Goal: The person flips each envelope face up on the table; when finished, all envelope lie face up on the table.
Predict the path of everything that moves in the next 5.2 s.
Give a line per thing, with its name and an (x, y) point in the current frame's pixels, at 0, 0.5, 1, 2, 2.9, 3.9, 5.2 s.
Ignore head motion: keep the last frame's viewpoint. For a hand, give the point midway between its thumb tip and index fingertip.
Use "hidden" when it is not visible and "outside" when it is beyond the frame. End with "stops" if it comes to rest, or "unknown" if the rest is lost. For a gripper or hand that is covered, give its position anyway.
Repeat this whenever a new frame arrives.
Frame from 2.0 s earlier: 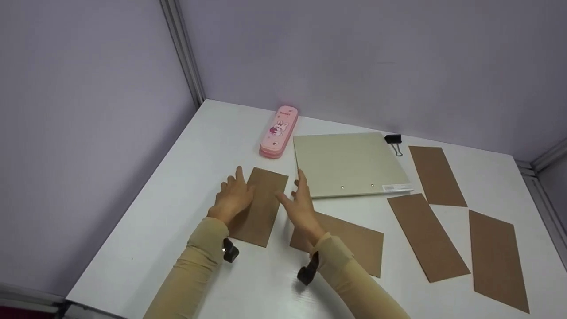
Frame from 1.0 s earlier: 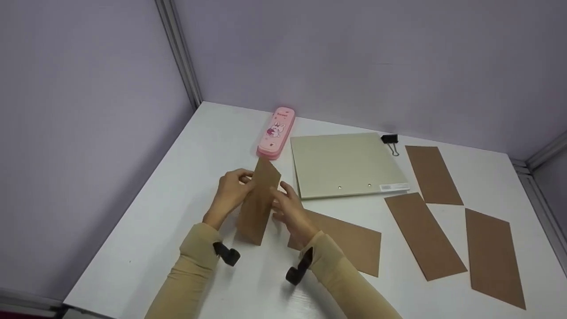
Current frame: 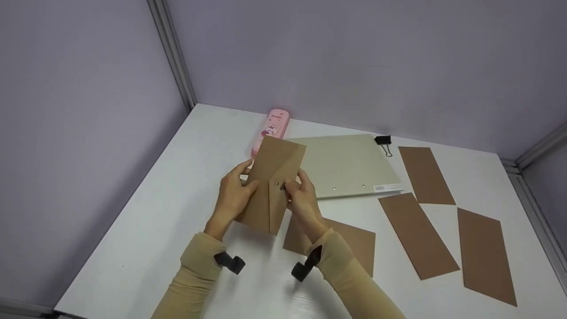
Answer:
brown paper envelope: (270, 184) (259, 196) (257, 201) stops
brown paper envelope: (332, 242) (332, 242) (332, 242) (332, 242) (331, 238) (348, 200) (339, 231)
left hand: (257, 170) (247, 185) (253, 194) (300, 205) (294, 207) (314, 198) (312, 234)
right hand: (288, 170) (266, 193) (261, 206) (364, 207) (380, 222) (407, 207) (366, 233)

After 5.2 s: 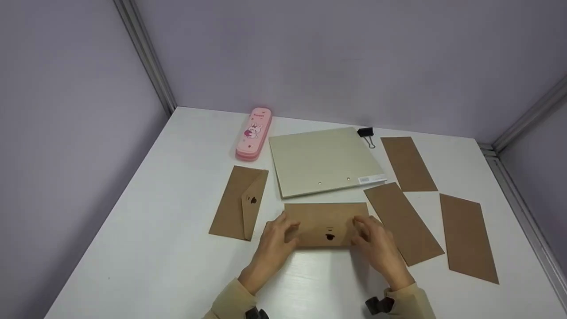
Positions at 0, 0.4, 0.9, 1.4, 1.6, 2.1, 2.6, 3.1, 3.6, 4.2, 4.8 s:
brown paper envelope: (403, 222) (403, 222) (403, 222) (403, 222) (406, 223) (408, 224) (407, 222) (417, 195) (430, 203) (423, 212) (407, 230)
left hand: (300, 230) (297, 236) (318, 206) (382, 195) (388, 198) (388, 195) (384, 187) (393, 166) (398, 165) (393, 190) (387, 219)
right hand: (353, 225) (347, 235) (373, 216) (418, 220) (415, 222) (413, 228) (424, 222) (430, 221) (476, 224) (452, 238) (429, 251)

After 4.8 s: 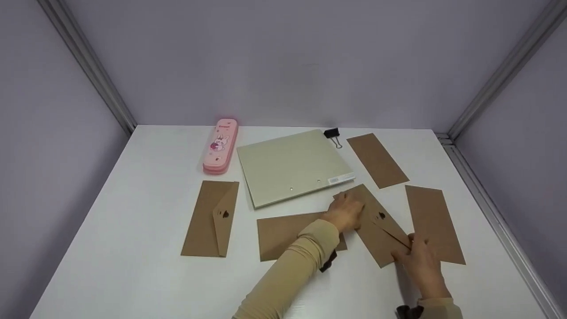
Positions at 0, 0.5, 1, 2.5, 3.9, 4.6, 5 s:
brown paper envelope: (434, 223) (434, 223) (434, 223) (457, 190) (440, 231) stops
left hand: (359, 216) (389, 210) (423, 212) (435, 198) (421, 205) (378, 167) (376, 170)
right hand: (400, 242) (423, 227) (452, 215) (469, 186) (438, 205) (390, 171) (391, 179)

